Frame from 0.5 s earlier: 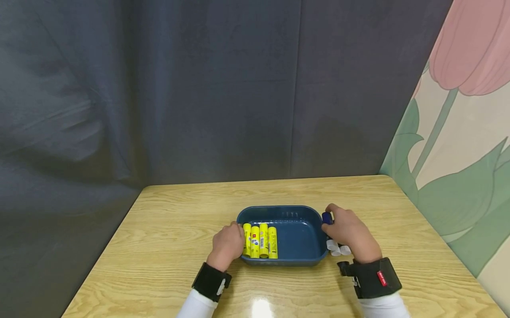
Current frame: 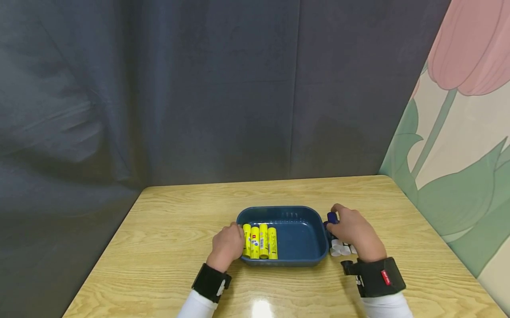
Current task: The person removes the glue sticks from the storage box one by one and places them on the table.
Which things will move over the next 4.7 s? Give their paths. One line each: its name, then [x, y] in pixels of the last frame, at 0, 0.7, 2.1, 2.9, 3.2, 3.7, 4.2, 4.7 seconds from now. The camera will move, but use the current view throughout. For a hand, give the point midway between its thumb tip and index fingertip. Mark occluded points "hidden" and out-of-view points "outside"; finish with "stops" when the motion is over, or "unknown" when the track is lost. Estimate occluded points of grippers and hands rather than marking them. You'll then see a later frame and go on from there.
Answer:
blue glue stick with white base: [335, 230] [341, 230] [356, 230] [361, 232] [362, 233] [363, 235] [362, 234] [360, 233]
right hand: [336, 219] [343, 219] [358, 220] [363, 221] stops

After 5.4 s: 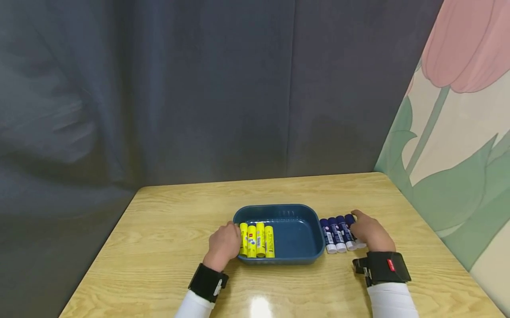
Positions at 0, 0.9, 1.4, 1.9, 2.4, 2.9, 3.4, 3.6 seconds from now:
left hand: [242, 230] [242, 230] [242, 229] [242, 229] [242, 229] [242, 230] [238, 225] [238, 220]
right hand: [362, 221] [363, 218] [344, 210] [321, 214] [321, 219] stops

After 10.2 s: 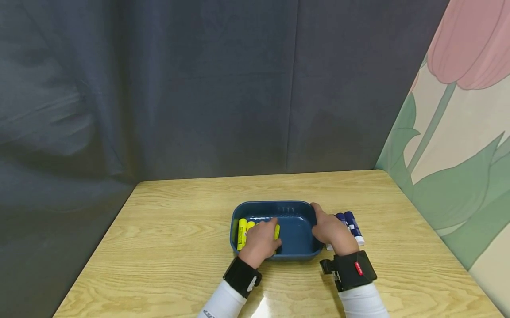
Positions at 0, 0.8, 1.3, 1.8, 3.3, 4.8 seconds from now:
yellow glue stick: [276, 238] [275, 238] [276, 238] [275, 237] [271, 236] [264, 232]
left hand: [285, 230] [285, 229] [285, 229] [284, 228] [282, 226] [274, 222]

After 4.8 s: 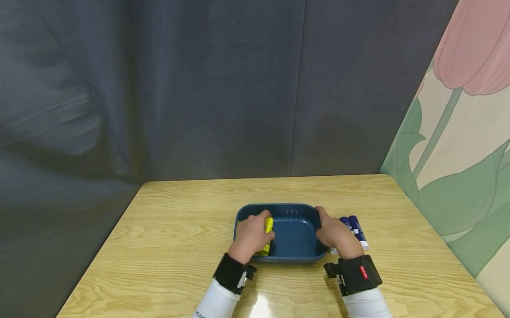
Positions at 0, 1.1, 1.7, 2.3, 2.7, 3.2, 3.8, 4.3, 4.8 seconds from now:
yellow glue stick: [267, 234] [258, 230] [254, 230] [250, 229] [247, 228] [246, 227] [243, 226] [239, 225] [234, 224]
left hand: [278, 224] [269, 220] [266, 218] [261, 218] [258, 217] [256, 217] [254, 214] [249, 214] [244, 213]

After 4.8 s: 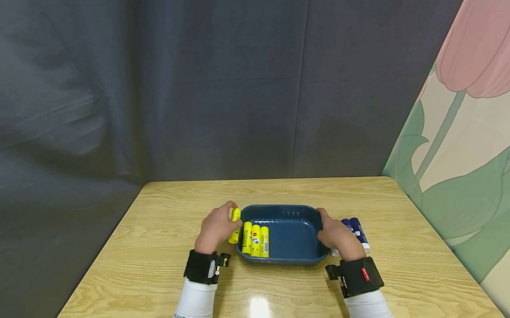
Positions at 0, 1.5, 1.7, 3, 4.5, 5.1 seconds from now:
yellow glue stick: [235, 225] [228, 234] stops
left hand: [245, 214] [237, 223] [237, 224] [240, 226] [237, 220] [238, 212]

